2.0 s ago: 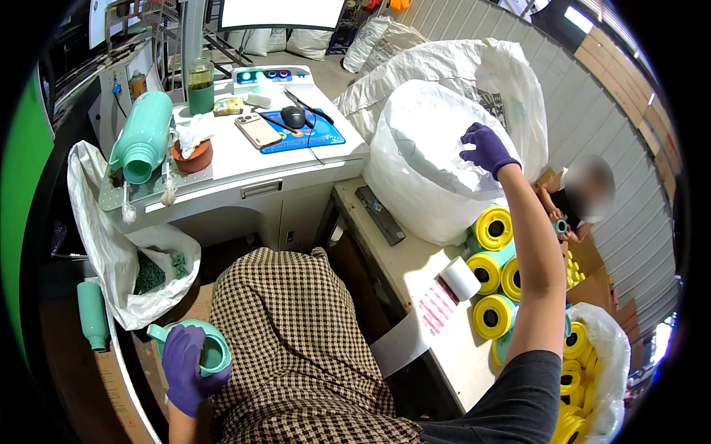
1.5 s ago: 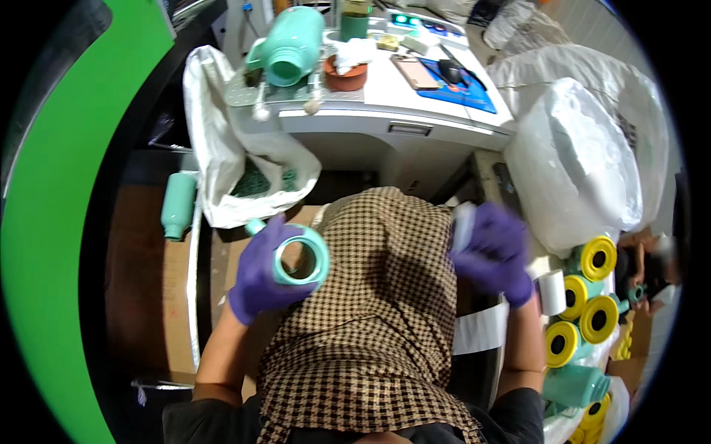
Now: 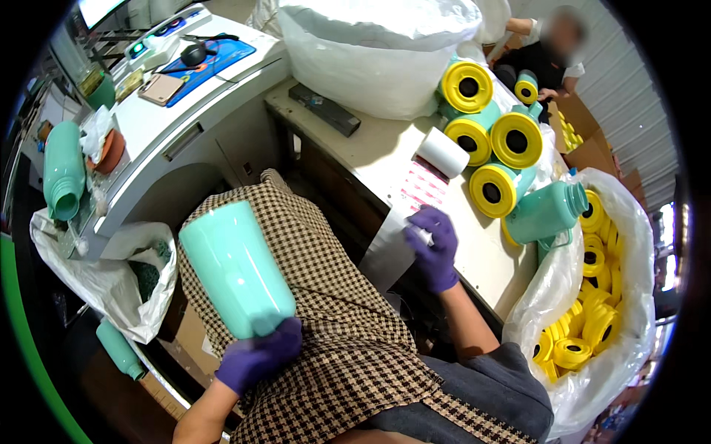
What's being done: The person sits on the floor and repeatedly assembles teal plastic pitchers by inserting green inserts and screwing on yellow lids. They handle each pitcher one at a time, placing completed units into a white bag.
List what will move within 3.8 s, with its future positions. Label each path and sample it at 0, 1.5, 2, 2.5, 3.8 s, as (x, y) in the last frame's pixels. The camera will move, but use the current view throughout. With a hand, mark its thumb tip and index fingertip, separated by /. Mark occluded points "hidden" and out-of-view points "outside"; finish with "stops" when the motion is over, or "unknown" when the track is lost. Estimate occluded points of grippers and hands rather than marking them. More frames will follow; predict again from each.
teal plastic pitcher: (237, 272) (231, 277) (99, 358) (59, 176) (68, 162)
teal plastic pitcher: (63, 169) (63, 169) (63, 165) (253, 274) (266, 369)
small red sticker: hidden (203, 239) (205, 255) (209, 275) hidden
left hand: (268, 325)/(275, 322) (274, 355)/(274, 345) (145, 411)/(131, 415) (92, 208)/(64, 207) (95, 187)/(66, 171)
right hand: (403, 237)/(407, 225) (256, 191)/(267, 154) (93, 190)/(85, 188) (356, 268)/(361, 247) (355, 336)/(352, 312)

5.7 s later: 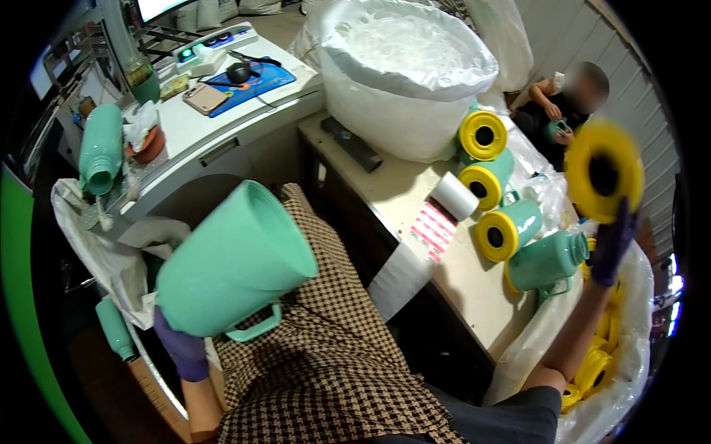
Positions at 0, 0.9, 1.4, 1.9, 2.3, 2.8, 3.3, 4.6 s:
teal plastic pitcher: (233, 264) (247, 301) (312, 288) (542, 176) hidden hidden hidden (492, 185)
teal plastic pitcher: (114, 327) (114, 327) (114, 327) (114, 327) (114, 327) (114, 317) (108, 336) (151, 337)
round yellow lid: (603, 172) (332, 256) (400, 285) (539, 243) (536, 225) (532, 203) (527, 180) (527, 180)
left hand: (166, 305)/(168, 285) (171, 332)/(175, 308) (196, 280)/(205, 257) (213, 287)/(218, 266) (148, 351)/(149, 348) (123, 345)/(136, 344) (102, 357)/(104, 360) (264, 339)/(239, 307)
right hand: (610, 207)/(621, 187) (351, 285)/(329, 236) (398, 267)/(385, 220) (517, 226)/(501, 204) unknown

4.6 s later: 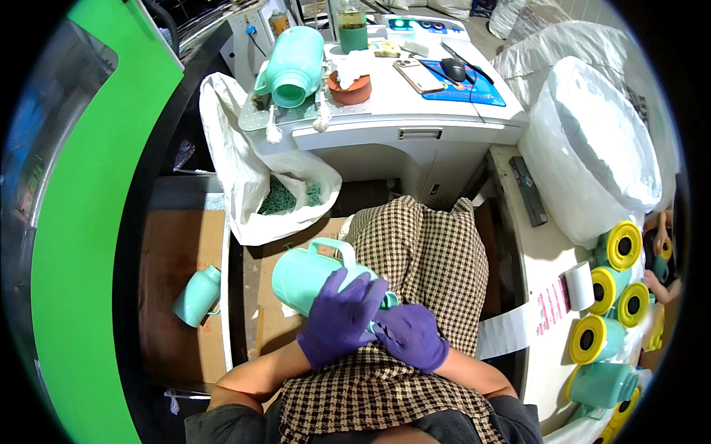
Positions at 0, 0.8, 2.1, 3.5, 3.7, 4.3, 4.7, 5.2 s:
teal plastic pitcher: (320, 282) (272, 309) (344, 297) (299, 262) (301, 261) (415, 257) (437, 268) (426, 268)
small teal plastic insert: (388, 301) (412, 241) hidden hidden hidden hidden hidden hidden
left hand: (385, 324)/(388, 286) (338, 325)/(315, 292) (339, 307)/(316, 304) (362, 293)/(351, 250) (365, 301)/(356, 258) (353, 324)/(371, 322) (381, 335)/(387, 336) (375, 334)/(390, 339)
right hand: (381, 333)/(377, 320) (401, 262)/(388, 228) (616, 127)/(618, 121) (352, 295)/(339, 281) (364, 313)/(347, 297) (512, 324)/(520, 317) (534, 332)/(544, 328) (533, 336)/(539, 336)

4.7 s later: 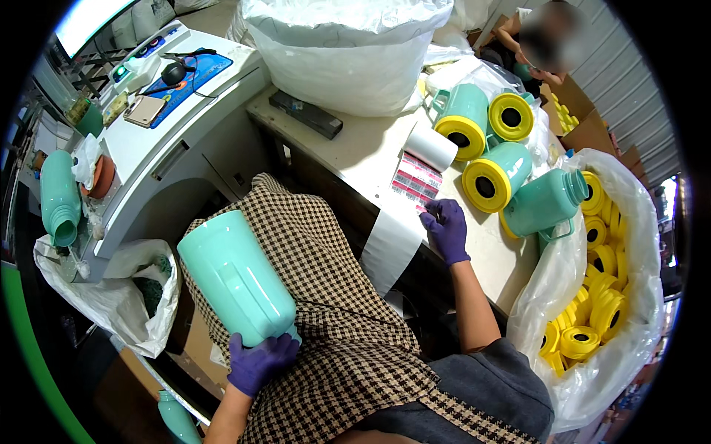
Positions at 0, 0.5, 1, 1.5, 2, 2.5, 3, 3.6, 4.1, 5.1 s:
teal plastic pitcher: (60, 195) (60, 195) (60, 195) (60, 195) (60, 195) (133, 269) (282, 318) (237, 349) (234, 306) (254, 260)
teal plastic pitcher: (238, 277) (236, 281) (247, 278) (235, 286) (152, 351) (42, 293) (55, 203) stops
small red sticker: hidden (423, 216) (244, 248) (218, 252) hidden hidden hidden hidden hidden hidden
left hand: (282, 346)/(287, 343) (279, 348)/(292, 342) (270, 335)/(285, 328) (294, 351)/(308, 340) (195, 408)/(166, 413) (98, 316)/(73, 328) (89, 209)/(64, 212) (260, 374)/(215, 306) (154, 308)/(145, 278) (202, 309)/(180, 284)
right hand: (423, 218)/(429, 207) (425, 223)/(430, 218) (246, 233)/(252, 226) (221, 241)/(221, 189) (97, 234)/(82, 227) (225, 271)/(217, 249) (369, 275)/(360, 257) (241, 360)/(211, 325) (483, 152)/(475, 126) (602, 297)/(611, 291)

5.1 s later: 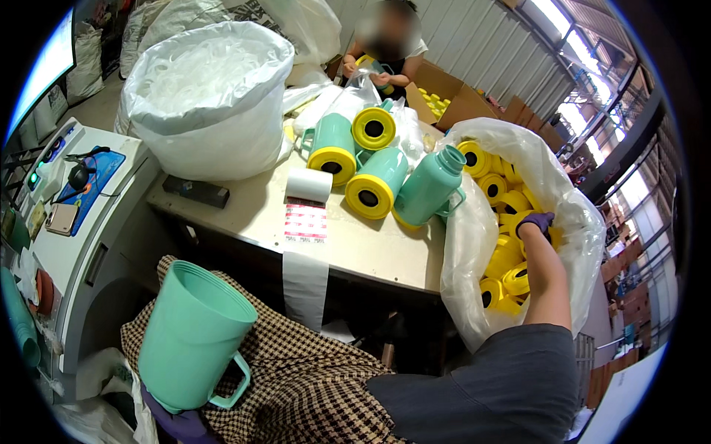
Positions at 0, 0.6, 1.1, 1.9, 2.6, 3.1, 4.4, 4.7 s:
teal plastic pitcher: (194, 336) (163, 344) (175, 371) (228, 260) (344, 111) stops
round yellow lid: hidden (507, 121) (198, 287) (275, 152) (320, 95) stops
left hand: (171, 396)/(143, 379) (157, 407)/(139, 390) (161, 423)/(154, 413) (126, 436)/(92, 414) (220, 414)/(210, 415) (191, 422)/(188, 425) outside outside
right hand: (529, 231)/(535, 222) (500, 126)/(516, 107) (228, 324)/(188, 268) (305, 226)/(283, 220) (289, 210)/(284, 205) (246, 301)/(248, 296) (218, 307)/(210, 305) (220, 298)/(214, 296)

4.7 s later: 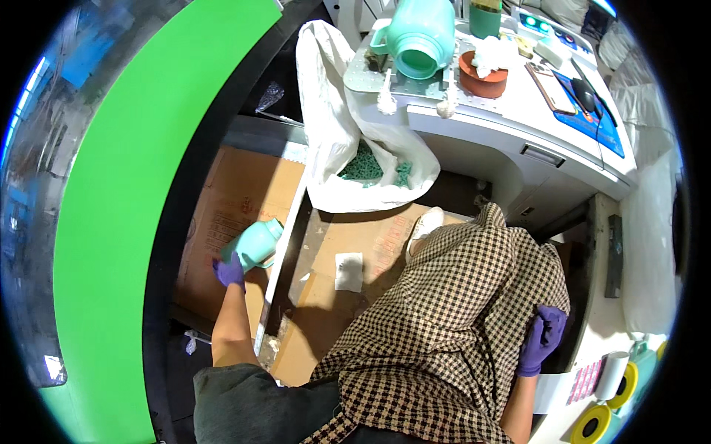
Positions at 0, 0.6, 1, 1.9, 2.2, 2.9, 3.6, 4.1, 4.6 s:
teal plastic pitcher: (253, 244) (285, 187) (399, 274) (396, 269) (403, 259) (385, 286) (388, 275) (403, 284) (402, 278)
small teal plastic insert: hidden hidden (472, 299) hidden hidden (521, 428) hidden hidden hidden
left hand: (235, 254)/(217, 256) (279, 249)/(281, 252) (358, 299)/(363, 284) (440, 333)/(450, 283) (453, 339)/(484, 307) (411, 316)/(398, 276) (395, 307)/(380, 297) (422, 322)/(396, 314) (418, 307)/(411, 281)
right hand: (538, 319)/(540, 312) (528, 324)/(540, 300) (426, 374)/(487, 287) (434, 338)/(440, 309) (446, 339)/(456, 312) (520, 387)/(539, 394) (635, 345)/(648, 338) unknown

